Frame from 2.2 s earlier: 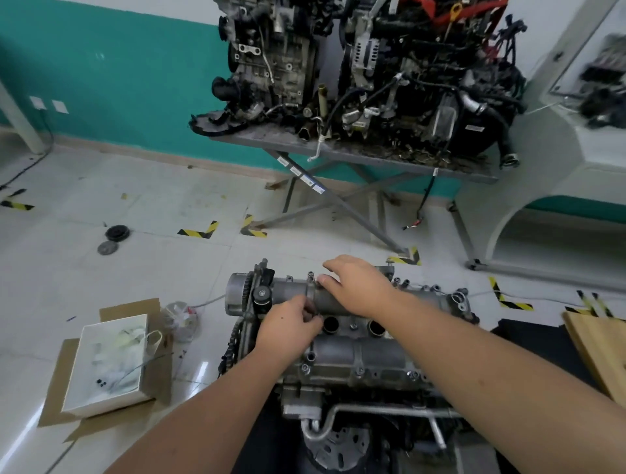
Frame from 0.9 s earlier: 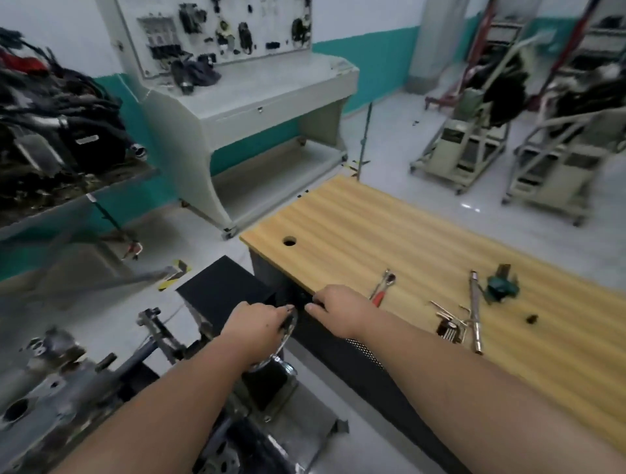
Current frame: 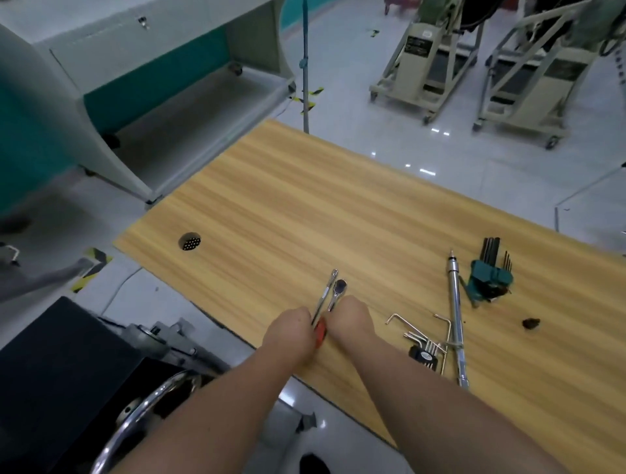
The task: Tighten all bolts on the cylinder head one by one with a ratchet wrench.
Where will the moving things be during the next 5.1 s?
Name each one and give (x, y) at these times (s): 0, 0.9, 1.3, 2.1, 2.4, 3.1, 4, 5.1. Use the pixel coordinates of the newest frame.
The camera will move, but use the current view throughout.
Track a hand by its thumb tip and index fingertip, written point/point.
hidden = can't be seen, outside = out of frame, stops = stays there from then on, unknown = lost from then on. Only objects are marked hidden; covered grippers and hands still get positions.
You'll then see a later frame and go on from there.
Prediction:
red-handled ratchet wrench: (329, 311) (348, 331) (340, 324) hidden hidden hidden hidden hidden
left hand: (323, 322)/(307, 329) (314, 336)/(313, 337) (305, 355)/(320, 340) unknown
right hand: (330, 316)/(333, 320) (341, 322)/(345, 326) (334, 323)/(324, 299) unknown

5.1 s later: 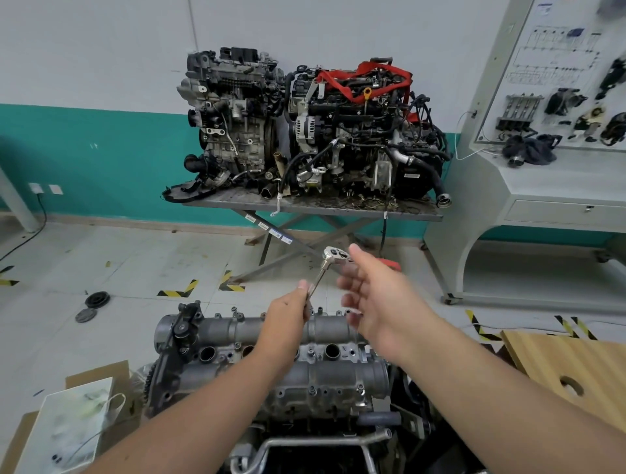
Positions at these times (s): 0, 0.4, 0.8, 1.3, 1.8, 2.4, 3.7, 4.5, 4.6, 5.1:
red-handled ratchet wrench: (367, 261) (356, 245) (344, 254) (359, 270) (358, 273) (361, 273) (351, 282) (419, 334) (406, 348) (329, 314)
steel socket extension bar: (315, 284) (344, 298) (350, 311) (370, 343) (367, 349) (372, 349) (366, 349) (366, 346) (367, 350) (368, 364)
left hand: (305, 280)/(306, 316) (334, 298)/(337, 330) (340, 307)/(344, 339) (374, 318)/(380, 362) (360, 333)/(371, 374) (370, 337)/(375, 377) (366, 382)/(361, 384) (363, 388)/(363, 380) (363, 388)/(362, 382) (343, 394)/(356, 380)
right hand: (347, 246)/(339, 269) (336, 252)/(337, 255) (349, 273)/(336, 266) (353, 279)/(353, 279) (355, 282)/(350, 279) (358, 283)/(355, 279) (347, 294)/(355, 299) (376, 301)/(360, 285) (367, 308)/(355, 294) (343, 309)/(356, 310)

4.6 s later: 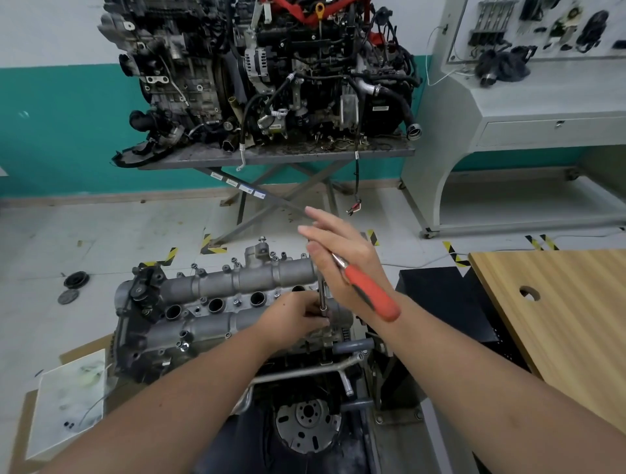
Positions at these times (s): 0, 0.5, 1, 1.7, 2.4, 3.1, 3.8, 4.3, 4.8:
red-handled ratchet wrench: (352, 275) (272, 252) (357, 229) (281, 268) (334, 223) (299, 285) (301, 230) (361, 261) (325, 289)
steel socket extension bar: (322, 284) (325, 298) (320, 284) (324, 298) (321, 288) (324, 300) (323, 300) (318, 305) (320, 296)
left hand: (327, 321)/(326, 315) (309, 328)/(320, 315) (329, 320)/(321, 322) (326, 321)/(319, 325) (327, 323)/(323, 325) (329, 322)/(327, 316) (307, 293)/(317, 287) (357, 270)/(358, 253) (356, 254)/(364, 261)
right hand: (309, 241)/(297, 229) (285, 245)/(303, 246) (309, 231)/(332, 233) (294, 260)/(304, 244) (304, 238)/(308, 234) (324, 258)/(310, 246) (300, 247)/(297, 256) unknown

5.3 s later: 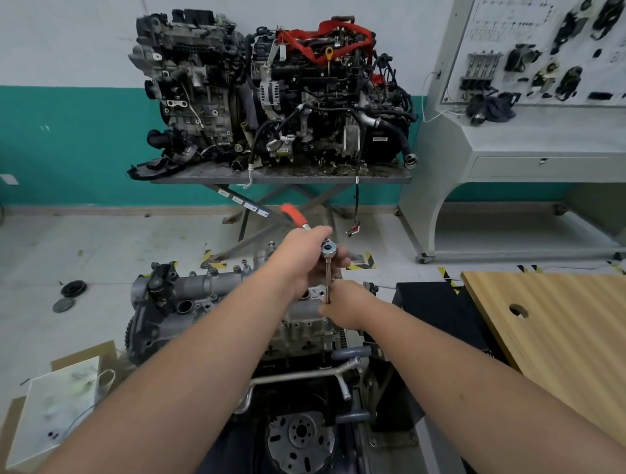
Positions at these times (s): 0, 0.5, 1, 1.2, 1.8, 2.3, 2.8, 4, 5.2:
red-handled ratchet wrench: (307, 228) (381, 279) (376, 278) (354, 279) (342, 224) (373, 239) (333, 276) (296, 233) (322, 225)
left hand: (330, 232)/(337, 247) (383, 268)/(351, 268) (381, 253)/(351, 263) (374, 258)/(350, 258) (330, 243)/(347, 270) (332, 319)/(326, 315) (327, 317)/(322, 309) (330, 318)/(324, 320) (327, 323)/(327, 316)
right hand: (323, 304)/(333, 309) (327, 300)/(326, 305) (349, 291)/(347, 292) (348, 259)/(337, 241) (309, 239)/(310, 249) (341, 226)/(310, 239) (316, 237)/(310, 224) (302, 244)/(304, 261) (316, 236)/(314, 243)

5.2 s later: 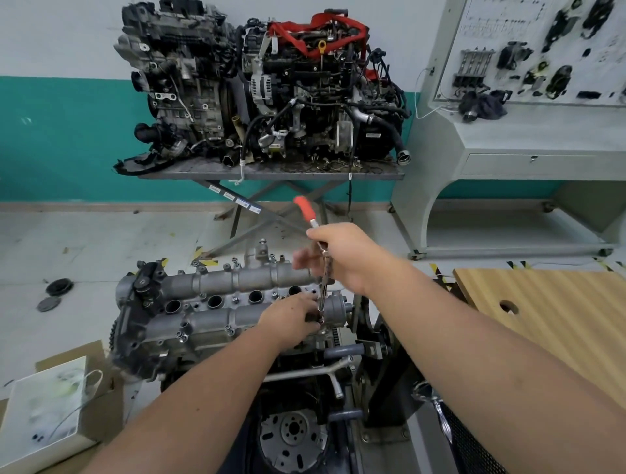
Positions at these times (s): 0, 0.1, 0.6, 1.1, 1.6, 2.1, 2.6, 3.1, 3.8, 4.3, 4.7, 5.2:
red-handled ratchet wrench: (314, 223) (356, 231) (308, 273) (302, 225) (346, 270) (280, 256) (365, 246) (288, 256) (366, 253) (284, 256) (308, 226) (318, 275)
steel socket extension bar: (324, 283) (321, 282) (320, 291) (324, 284) (322, 289) (321, 297) (319, 282) (321, 301) (321, 280) (321, 304) (322, 286) (322, 289)
right hand: (308, 234)/(305, 242) (316, 230)/(320, 233) (314, 252)/(301, 240) (308, 231)/(304, 245) (319, 234)/(308, 221) (290, 249)/(299, 232) (322, 226)/(336, 237) (306, 251)/(310, 229) (328, 230)/(324, 235) (292, 254)/(303, 226) (305, 239)/(301, 248) (318, 247)/(309, 234)

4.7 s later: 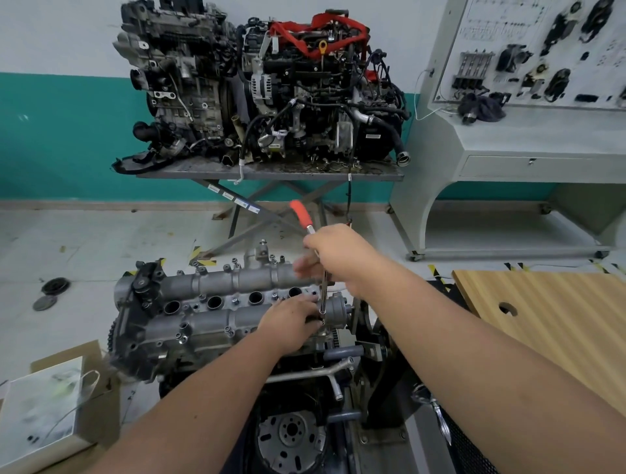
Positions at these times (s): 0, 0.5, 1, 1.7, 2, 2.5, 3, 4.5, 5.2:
red-handled ratchet wrench: (310, 228) (319, 277) (289, 249) (313, 285) (296, 267) (315, 227) (331, 284) (359, 272) (313, 284)
left hand: (320, 320)/(317, 322) (318, 319)/(317, 314) (321, 319)/(319, 316) (319, 322)/(319, 302) (321, 320)/(323, 314) (321, 319)/(320, 317) (320, 322)/(321, 314) (321, 321)/(318, 321) (316, 322)/(311, 305)
right hand: (307, 240)/(303, 249) (320, 249)/(311, 235) (302, 245)/(301, 235) (317, 258)/(302, 238) (306, 262)/(306, 232) (313, 239)/(311, 252) (321, 255)/(304, 235) (331, 245)/(328, 221) (313, 269)/(324, 272)

